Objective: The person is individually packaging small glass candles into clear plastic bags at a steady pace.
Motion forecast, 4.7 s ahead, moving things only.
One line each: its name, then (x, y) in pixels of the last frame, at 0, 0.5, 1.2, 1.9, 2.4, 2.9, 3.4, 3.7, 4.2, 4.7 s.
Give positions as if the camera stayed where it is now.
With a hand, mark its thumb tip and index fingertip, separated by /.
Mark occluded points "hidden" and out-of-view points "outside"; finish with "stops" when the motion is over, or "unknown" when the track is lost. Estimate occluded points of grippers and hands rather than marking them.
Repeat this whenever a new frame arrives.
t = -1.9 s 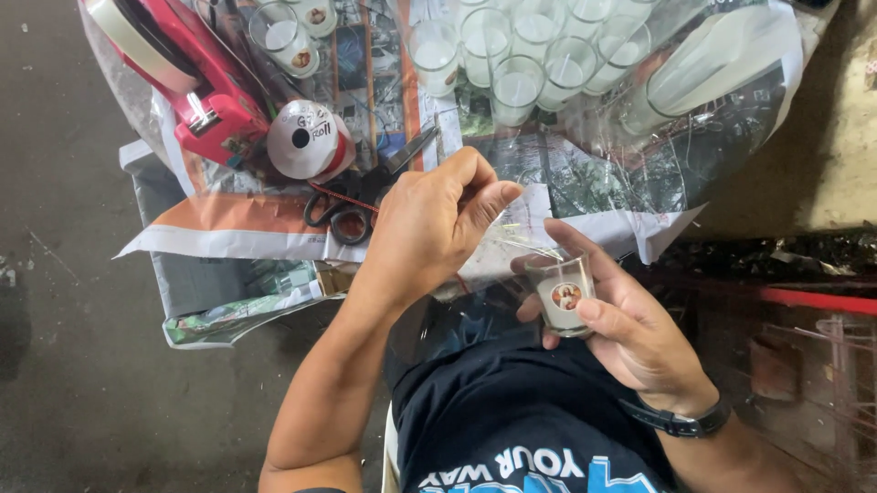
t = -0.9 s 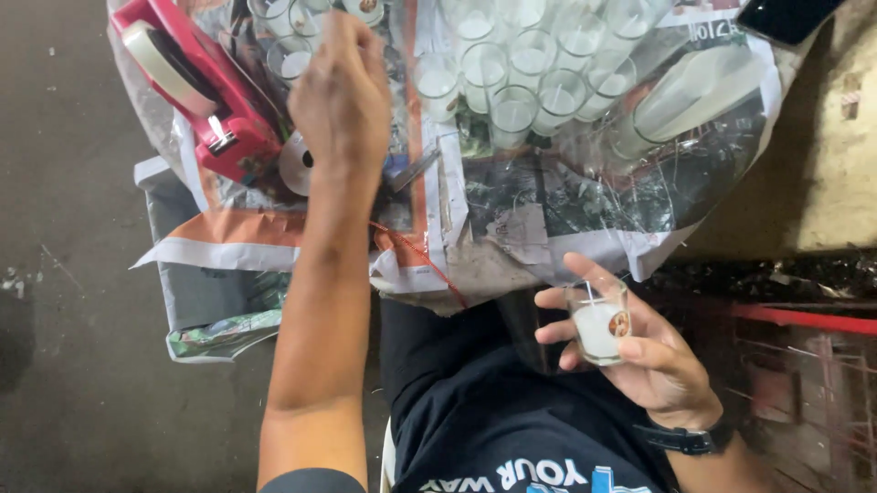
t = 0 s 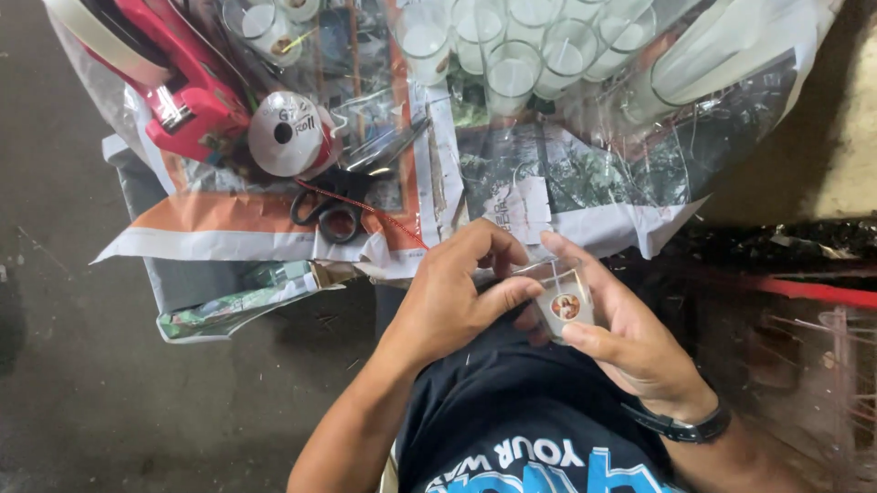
small glass candle with picture sticker: (565, 304) (559, 306) (551, 327) (543, 339) (526, 343) (544, 361) (546, 343) (549, 344) (607, 359) (641, 337)
clear plastic wrapper: (537, 290) (542, 287) (505, 320) (499, 344) (506, 330) (522, 338) (538, 346) (541, 334) (563, 358) (616, 313)
left hand: (539, 285)/(514, 266) (564, 325)/(547, 227) (442, 273)/(404, 191) (164, 142)/(179, 150) (290, 241)/(311, 247) (553, 343)/(547, 339) (552, 361)/(537, 325) (564, 425)/(551, 340) (497, 358)/(498, 252) (511, 320)/(561, 271)
right hand: (563, 323)/(545, 237) (605, 310)/(549, 247) (560, 362)/(539, 261) (556, 377)/(522, 276) (543, 376)/(500, 279) (548, 371)/(509, 278) (554, 369)/(519, 278) (546, 379)/(521, 280) (696, 403)/(563, 278) (685, 349)/(607, 261)

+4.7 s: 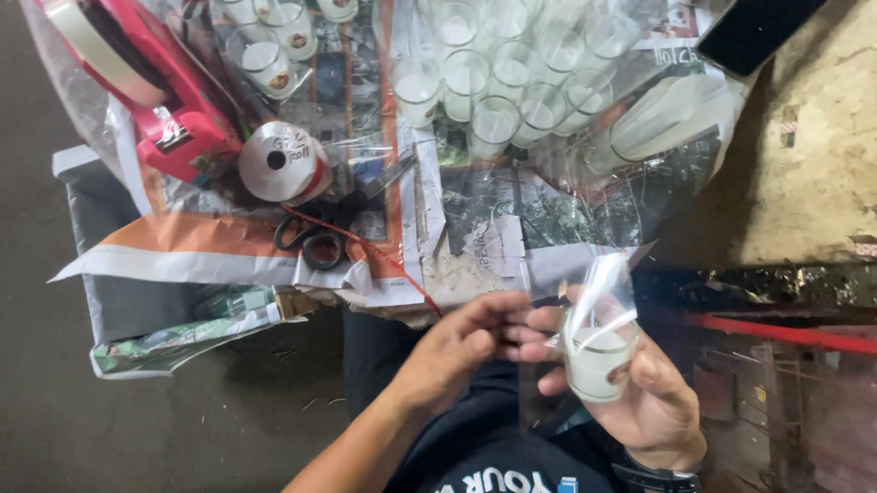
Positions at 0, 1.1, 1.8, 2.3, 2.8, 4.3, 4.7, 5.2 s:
small glass candle with picture sticker: (600, 356) (575, 331) (568, 329) (551, 333) (551, 321) (553, 308) (578, 314) (574, 305)
clear plastic wrapper: (578, 336) (544, 265) (585, 276) (587, 281) (566, 269) (557, 254) (573, 264) (576, 240)
left hand: (485, 340)/(529, 299) (464, 240)/(459, 242) (511, 239)/(500, 244) (518, 249)/(507, 251) (518, 272)/(514, 274) (539, 313)/(515, 322) (494, 296)/(482, 303) (141, 120)/(167, 137)
right hand: (637, 364)/(570, 289) (624, 311)/(553, 284) (608, 327)/(550, 293) (598, 329)/(545, 282) (555, 338)/(537, 283) (588, 301)/(550, 274) (578, 333)/(576, 275) (576, 329)/(565, 276)

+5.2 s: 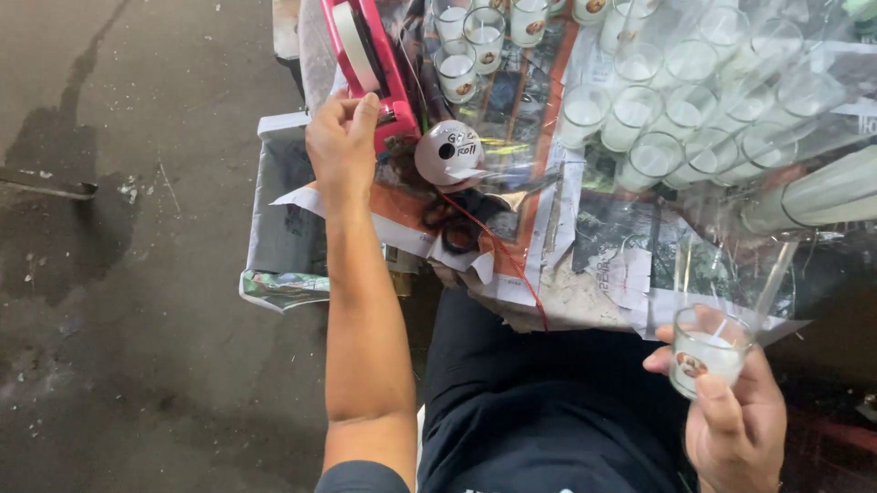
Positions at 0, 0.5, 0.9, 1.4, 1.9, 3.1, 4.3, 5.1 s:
small glass candle with picture sticker: (707, 353) (698, 343) (693, 339) (710, 340) (716, 336) (688, 395) (626, 39) (626, 53)
clear plastic wrapper: (726, 288) (710, 283) (707, 281) (721, 276) (722, 272) (683, 360) (635, 7) (632, 27)
small glass candle with picture sticker: hidden hidden hidden hidden (658, 4) (658, 4) (658, 4) outside
left hand: (370, 99)/(379, 116) (381, 143)/(375, 153) (602, 308)/(591, 321) (691, 344)/(651, 332) (702, 355)/(652, 341) (706, 443)/(693, 367) (640, 59)/(618, 6) outside/(635, 28)
right hand: (705, 377)/(702, 322) (718, 359)/(677, 312) (702, 348)/(678, 303) (711, 357)/(708, 304) (720, 358)/(722, 301) (732, 420)/(660, 339) (726, 399)/(678, 351) (732, 384)/(690, 346)

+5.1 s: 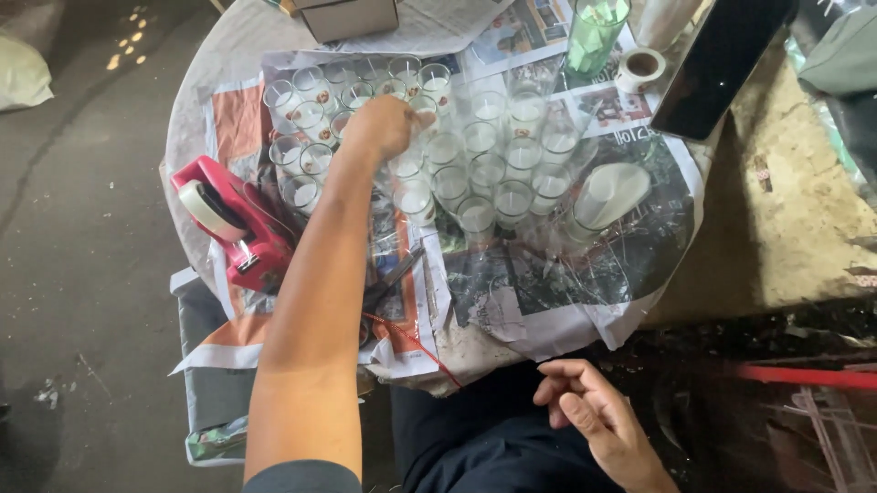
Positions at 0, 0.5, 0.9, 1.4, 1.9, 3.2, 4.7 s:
small glass candle with picture sticker: (423, 114) (332, 123) (475, 304) (479, 303) (479, 303) (492, 348) (496, 383)
clear plastic wrapper: hidden hidden hidden (364, 248) (507, 369) (492, 348) (466, 384)
left hand: (433, 113)/(410, 143) (315, 146)/(313, 152) (463, 304)/(456, 288) (366, 265)/(356, 271) (441, 358)/(465, 360) (417, 384)/(412, 389) (394, 354)/(390, 359)
right hand: (567, 397)/(541, 372) (599, 357)/(578, 334) (520, 358)/(518, 314) (550, 387)/(541, 354) (558, 396)/(513, 333) (492, 360)/(483, 331) (506, 404)/(493, 341)

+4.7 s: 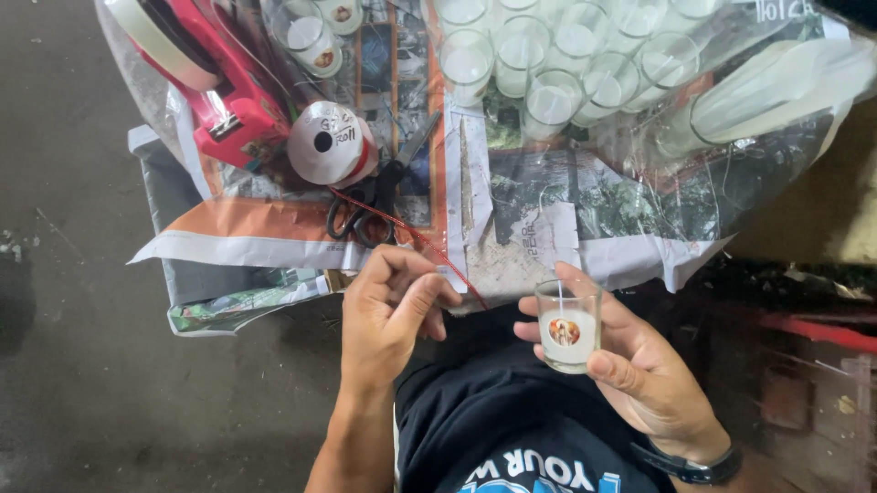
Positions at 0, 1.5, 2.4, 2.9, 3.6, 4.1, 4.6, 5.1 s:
small glass candle with picture sticker: (567, 326) (550, 360) (557, 373) (564, 354) (612, 381) (629, 345) (630, 343) (620, 355)
clear plastic wrapper: (528, 322) (536, 359) (554, 383) (561, 357) (581, 362) (558, 277) (620, 299) (631, 289)
left hand: (436, 273)/(429, 278) (229, 203)/(237, 216) (570, 361)/(568, 347) (564, 377)/(570, 345) (540, 400)/(553, 299) (487, 292)/(496, 309) (515, 267)/(525, 274) (545, 284)/(541, 293)
right hand: (592, 360)/(560, 270) (576, 393)/(536, 304) (571, 383)/(538, 325) (556, 378)/(546, 292) (680, 409)/(572, 317) (696, 355)/(610, 286) (709, 343)/(596, 292) (668, 346)/(582, 304)

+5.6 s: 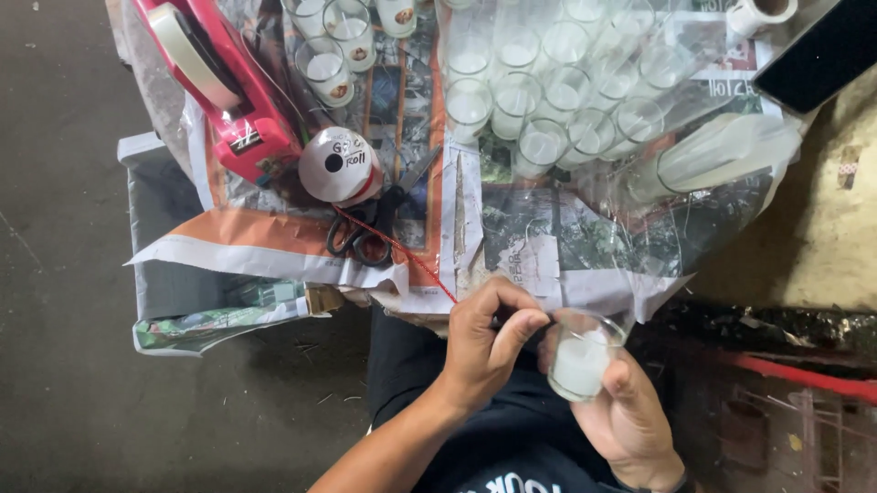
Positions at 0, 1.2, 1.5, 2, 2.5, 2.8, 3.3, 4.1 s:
small glass candle with picture sticker: (581, 356) (582, 337) (576, 327) (581, 333) (603, 335) (606, 334) (595, 338) (607, 329)
clear plastic wrapper: (589, 308) (580, 279) (574, 272) (571, 282) (596, 275) (596, 273) (599, 278) (603, 263)
left hand: (542, 308)/(532, 317) (571, 348)/(541, 349) (569, 332)/(541, 342) (569, 351)/(548, 353) (213, 122)/(220, 154) (210, 136)/(224, 150) (224, 196)/(230, 219) (586, 338)/(548, 328)
right hand: (623, 371)/(549, 323) (599, 346)/(576, 302) (572, 360)/(591, 282) (581, 351)/(588, 289) (602, 357)/(603, 287) (604, 355)/(601, 288) (614, 347)/(576, 293) (603, 350)/(613, 285)

